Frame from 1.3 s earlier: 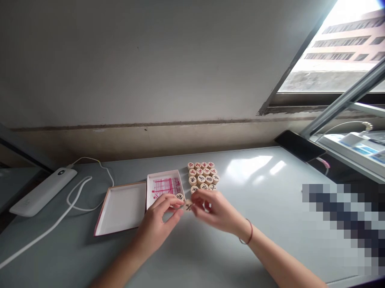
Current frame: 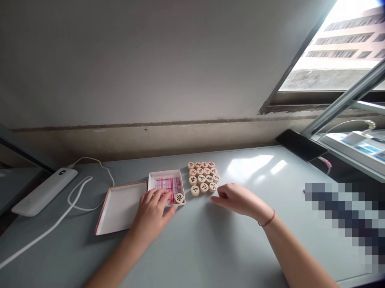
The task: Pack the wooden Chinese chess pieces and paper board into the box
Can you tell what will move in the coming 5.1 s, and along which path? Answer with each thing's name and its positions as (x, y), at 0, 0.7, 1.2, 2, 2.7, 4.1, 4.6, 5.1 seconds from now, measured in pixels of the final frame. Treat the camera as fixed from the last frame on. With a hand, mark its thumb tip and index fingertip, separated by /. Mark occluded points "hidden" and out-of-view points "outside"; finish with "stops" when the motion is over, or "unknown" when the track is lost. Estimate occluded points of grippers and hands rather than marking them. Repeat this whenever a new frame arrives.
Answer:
folded red-lined paper chess board: (165, 186) (165, 186) (165, 186) (165, 186) (165, 186) (162, 193) (174, 194) (216, 217)
wooden chess piece, black character: (179, 198) (182, 203) (225, 188) hidden hidden hidden hidden hidden
wooden chess piece, black character: hidden hidden (178, 201) (180, 200) (222, 189) stops
left hand: (173, 205)/(173, 197) (184, 206)/(183, 198) (179, 204)/(180, 194) (179, 201)/(180, 201) (174, 203)/(177, 201) (153, 193)/(153, 179) (147, 190)/(147, 182) (148, 190)/(155, 191)
right hand: (213, 198)/(229, 203) (190, 206)/(186, 208) (227, 187)/(231, 194) (208, 195)/(216, 202) (224, 187)/(233, 195) (169, 184)/(170, 181) (182, 181)/(184, 185) (220, 204)/(218, 199)

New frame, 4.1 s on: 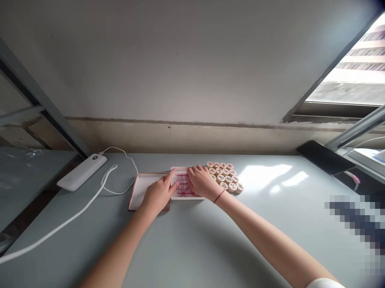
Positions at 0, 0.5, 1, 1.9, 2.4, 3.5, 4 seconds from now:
folded red-lined paper chess board: (185, 185) (207, 183) (238, 213) stops
left hand: (176, 184)/(175, 172) (171, 181)/(170, 173) (172, 181)/(176, 183) (194, 224)/(188, 229) (191, 221)/(188, 229) stops
right hand: (191, 178)/(190, 175) (212, 173)/(212, 177) (242, 201)/(238, 197) (204, 230)/(211, 236) (203, 229)/(210, 234) (202, 230)/(210, 235) (205, 232)/(210, 236)

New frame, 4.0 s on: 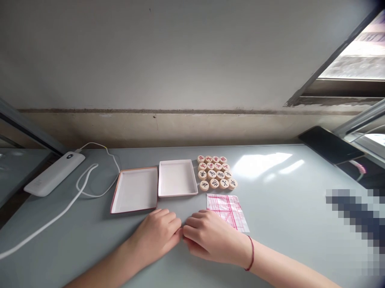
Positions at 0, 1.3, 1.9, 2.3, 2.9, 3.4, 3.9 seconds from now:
white box base: (177, 178) (184, 197) (182, 200) (184, 200) stops
folded red-lined paper chess board: (227, 212) (213, 188) (178, 200) (181, 201) (182, 202) (183, 202) (187, 201)
wooden chess piece, red character: (201, 158) (201, 158) (201, 158) (201, 158) (197, 158) (194, 171) hidden
left hand: (177, 226)/(171, 237) (165, 220)/(173, 223) (168, 223)/(171, 230) (180, 229)/(182, 218) (183, 227)/(183, 214) (186, 227)/(185, 211) (182, 209)/(182, 211)
right hand: (188, 238)/(195, 242) (218, 201)/(215, 204) (183, 212)/(184, 212) (196, 162)/(195, 157) (197, 159)/(196, 159) (193, 174)/(192, 173) (201, 195)/(197, 194)

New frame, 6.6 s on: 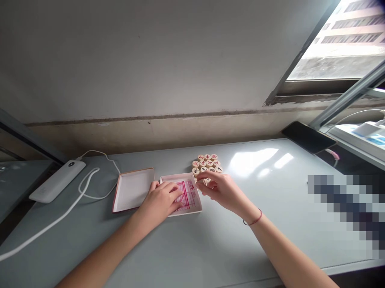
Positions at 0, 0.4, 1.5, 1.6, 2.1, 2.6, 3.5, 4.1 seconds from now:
wooden chess piece, red character: (201, 158) (201, 158) (201, 158) (201, 158) (198, 154) (194, 151) (178, 181) (178, 183)
left hand: (181, 200)/(181, 198) (164, 184)/(172, 177) (158, 186)/(166, 177) (162, 186)/(167, 179) (171, 178)/(169, 169) (164, 175)/(166, 167) (177, 183)/(177, 184) (177, 184)/(178, 176)
right hand: (199, 184)/(196, 183) (193, 189)/(190, 187) (172, 186)/(169, 187) (171, 186)/(168, 186) (198, 156)/(198, 155) (190, 155)/(190, 153) (184, 180)/(183, 177) (189, 182)/(178, 178)

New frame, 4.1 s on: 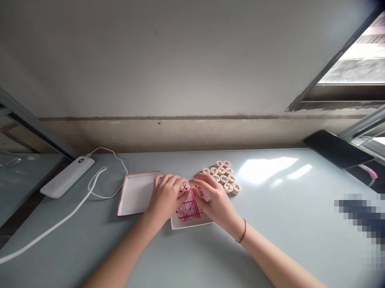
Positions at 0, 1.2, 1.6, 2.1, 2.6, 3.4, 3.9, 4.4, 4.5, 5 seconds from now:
wooden chess piece, red character: (220, 163) hidden (218, 158) (196, 184) (190, 187) (203, 185) (188, 185) stops
left hand: (186, 190)/(187, 182) (178, 192)/(181, 183) (177, 193)/(182, 182) (195, 199)/(198, 181) (191, 189)/(193, 188) (189, 189)/(190, 180) (183, 195)/(189, 181) (185, 194)/(188, 182) (185, 194)/(189, 182) (178, 196)/(184, 181)
right hand: (199, 190)/(188, 185) (214, 165)/(211, 162) (216, 166)/(215, 163) (196, 188)/(195, 181) (211, 183)/(211, 181) (207, 190)/(198, 182) (196, 192)/(188, 189) (209, 180)/(202, 176) (220, 168)/(217, 163) (223, 164)/(221, 161)

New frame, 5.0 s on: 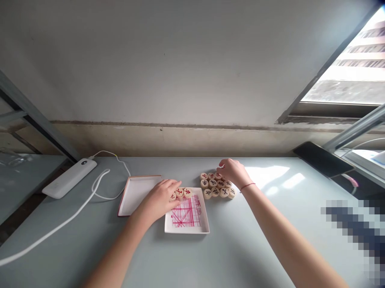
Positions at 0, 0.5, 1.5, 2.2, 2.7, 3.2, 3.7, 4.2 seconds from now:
wooden chess piece, red character: (221, 166) (223, 165) hidden (197, 192) (196, 193) (195, 192) (196, 189) (198, 189)
left hand: (178, 199)/(184, 184) (182, 199)/(186, 183) (196, 195)/(197, 195) (195, 195)/(195, 195) (185, 197)/(188, 187) (173, 198)/(173, 187) (171, 196)/(173, 190) (175, 195)/(175, 189)
right hand: (221, 170)/(219, 167) (225, 167)/(222, 165) (221, 179)/(219, 183) (225, 168)/(227, 171) (222, 163)/(220, 162) (200, 195)/(198, 198) (200, 193)/(197, 195) (201, 173)/(201, 170)

